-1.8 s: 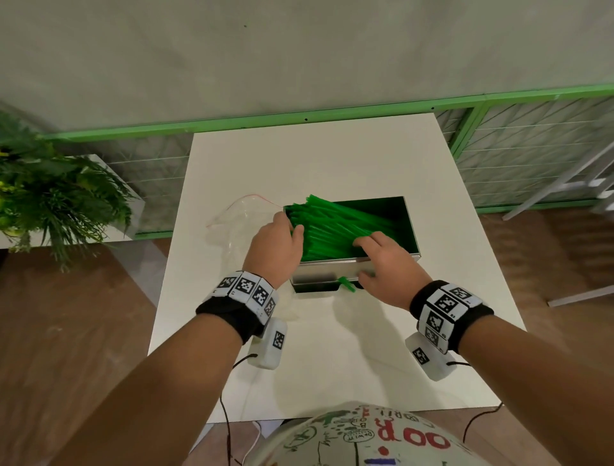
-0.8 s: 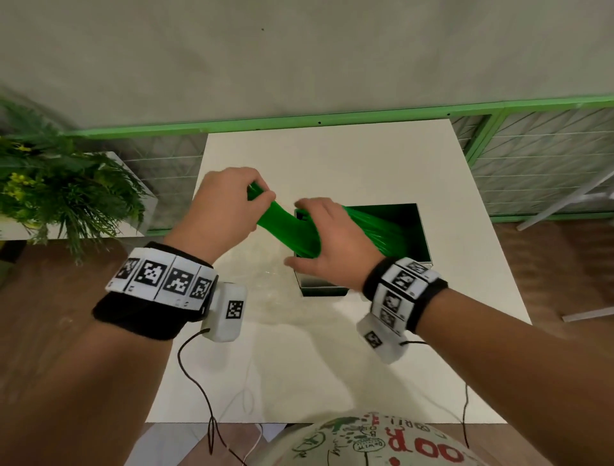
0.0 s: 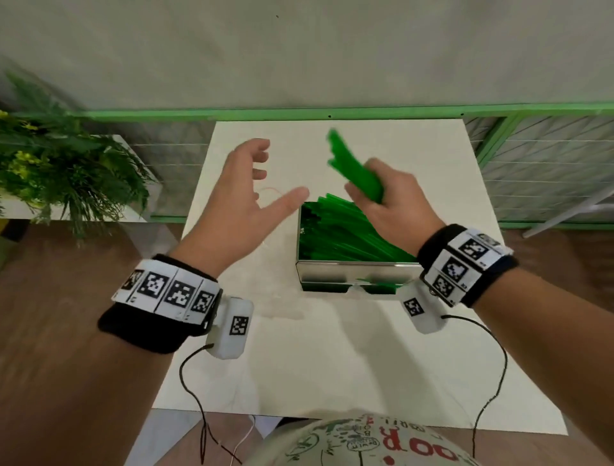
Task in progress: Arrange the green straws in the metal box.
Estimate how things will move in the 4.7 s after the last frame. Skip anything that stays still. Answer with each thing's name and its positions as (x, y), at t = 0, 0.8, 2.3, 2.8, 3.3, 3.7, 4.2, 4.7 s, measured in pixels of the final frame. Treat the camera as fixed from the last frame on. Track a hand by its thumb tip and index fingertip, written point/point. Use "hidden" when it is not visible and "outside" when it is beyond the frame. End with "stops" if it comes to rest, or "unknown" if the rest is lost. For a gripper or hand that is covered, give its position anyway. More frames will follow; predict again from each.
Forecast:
bunch of green straws: (363, 187) (361, 233) (368, 230) (367, 229) (360, 230) (353, 232) (344, 233) (357, 238)
left hand: (300, 185)/(268, 142) (349, 247)/(343, 213) (341, 245)/(339, 232) (342, 244)/(332, 237) (343, 244)/(334, 219) (345, 242)/(324, 214) (288, 202)/(296, 201) (341, 236)/(338, 223)
right hand: (350, 187)/(363, 191) (368, 252)/(386, 249) (359, 278)/(362, 273) (354, 275)/(360, 260) (356, 273)/(366, 240) (354, 272)/(362, 232) (355, 274)/(363, 238) (351, 268)/(361, 226)

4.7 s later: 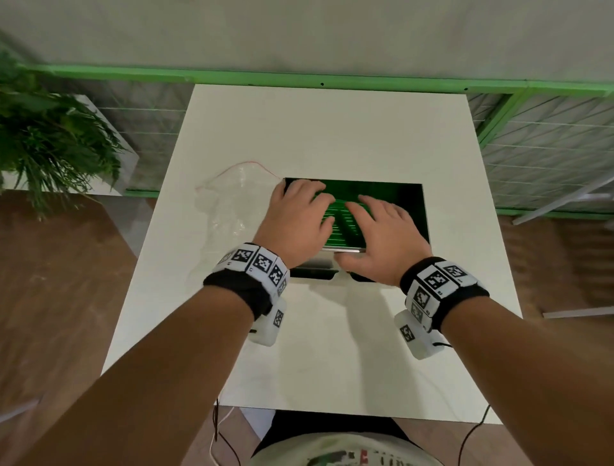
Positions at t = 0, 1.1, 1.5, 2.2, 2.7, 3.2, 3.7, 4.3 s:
bunch of green straws: (345, 221) (330, 213) (330, 214) (354, 210) (359, 209) (360, 222) stops
single green straw: hidden hidden hidden hidden hidden hidden (359, 272) (372, 272)
left hand: (327, 218)/(325, 203) (310, 214)/(312, 177) (311, 214)/(313, 178) (308, 213)/(315, 178) (317, 212)/(323, 186) (358, 262)/(348, 219) (341, 257)/(338, 231) (342, 257)/(336, 234)
right hand: (337, 254)/(350, 208) (319, 228)/(335, 210) (326, 233)/(334, 219) (326, 226)/(359, 245) (330, 229)/(342, 239) (398, 296)/(391, 297) (369, 314)/(373, 284) (408, 309)/(406, 282)

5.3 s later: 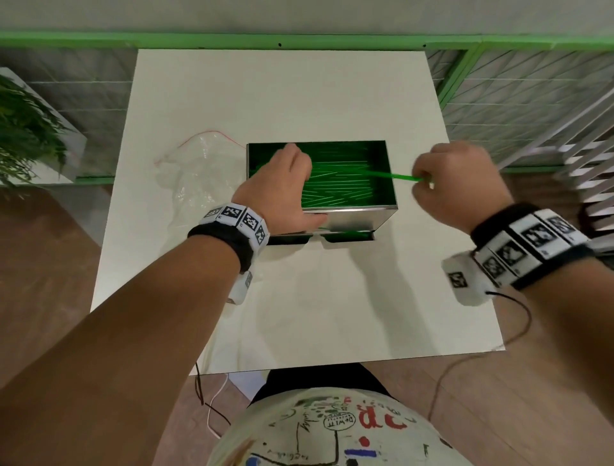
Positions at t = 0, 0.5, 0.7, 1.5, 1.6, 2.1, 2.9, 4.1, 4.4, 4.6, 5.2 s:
bunch of green straws: (331, 183) (331, 183) (331, 183) (320, 168) (322, 169) (324, 165) (318, 173) (312, 175) (322, 192) (313, 183) (316, 186)
left hand: (324, 216)/(303, 181) (302, 191)/(303, 158) (296, 186)/(300, 160) (294, 189)/(302, 165) (297, 193)/(306, 163) (291, 193)/(298, 160) (278, 180)/(282, 171) (309, 184)/(287, 179) (307, 197)/(301, 175) (306, 205)/(299, 171) (297, 201)/(298, 175)
right hand: (429, 184)/(424, 185) (323, 211)/(326, 216) (310, 230)/(313, 224) (310, 234)/(315, 222) (315, 238)/(320, 223) (330, 223)/(324, 202) (349, 172)/(333, 167) (330, 181)/(322, 176) (309, 192)/(313, 184) (324, 199)/(316, 181) (340, 200)/(325, 181)

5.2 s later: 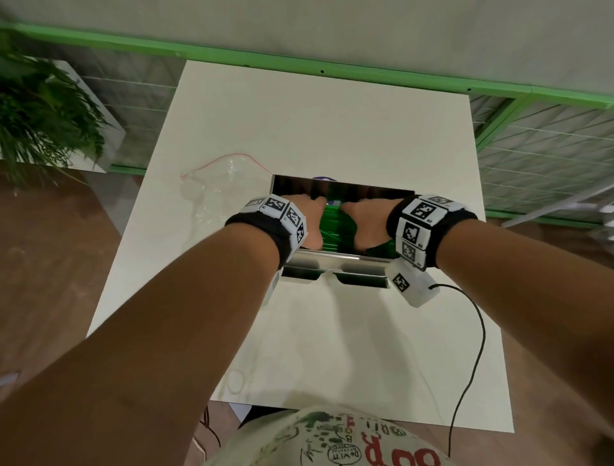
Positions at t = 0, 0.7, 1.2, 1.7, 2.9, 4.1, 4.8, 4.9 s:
metal box: (341, 229) (342, 230) (343, 230) (339, 257) (341, 228) stops
bunch of green straws: (336, 225) (343, 226) (343, 229) (343, 263) (341, 220) (330, 224) (334, 224) (338, 223)
left hand: (314, 237)/(319, 209) (309, 225)/(304, 219) (343, 274)/(341, 248) (325, 306)/(334, 289) (336, 267)/(311, 235) (339, 262)/(318, 220) (318, 227)/(305, 230) (323, 225)/(317, 212)
right hand: (358, 244)/(345, 220) (372, 215)/(363, 196) (417, 188)/(411, 190) (378, 203)/(378, 212) (340, 249)/(355, 260) (345, 236)/(349, 243) (354, 229)/(332, 219) (358, 231)/(342, 210)

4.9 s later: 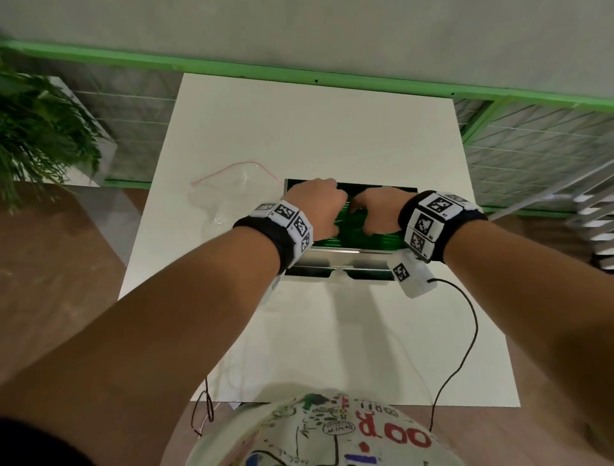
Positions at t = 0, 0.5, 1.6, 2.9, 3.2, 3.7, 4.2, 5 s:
metal box: (349, 227) (349, 227) (349, 227) (350, 227) (374, 231) (398, 208) (353, 245) (377, 237)
bunch of green straws: (349, 221) (342, 226) (352, 213) (350, 221) (369, 223) (392, 224) (358, 232) (376, 234)
left hand: (335, 224)/(329, 212) (310, 234)/(312, 229) (311, 198)/(316, 200) (290, 224)/(289, 226) (302, 230)/(298, 242) (303, 230)/(323, 201) (292, 233)/(288, 240) (303, 242)/(303, 250)
right hand: (368, 228)/(350, 210) (368, 235)/(362, 230) (347, 232)/(357, 244) (410, 230)/(421, 217) (446, 233)/(428, 222) (467, 243)/(451, 214) (445, 245)/(425, 240) (463, 240)/(447, 219)

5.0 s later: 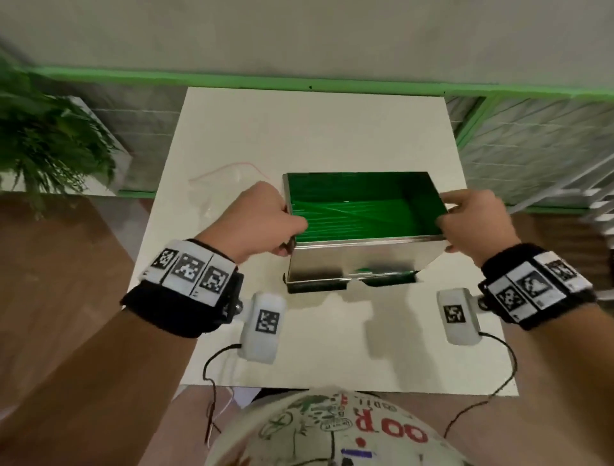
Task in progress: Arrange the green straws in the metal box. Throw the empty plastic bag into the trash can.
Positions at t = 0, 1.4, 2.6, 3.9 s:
metal box: (364, 227) (346, 215) (398, 179) (398, 179)
bunch of green straws: (355, 219) (344, 209) hidden hidden
clear plastic bag: (221, 192) (221, 192) (373, 188) outside
left hand: (287, 227)/(286, 235) (288, 217)/(297, 212) (399, 227)/(357, 171) (11, 203)/(6, 206)
right hand: (441, 223)/(426, 204) (413, 222)/(403, 212) (342, 196)/(336, 197) outside

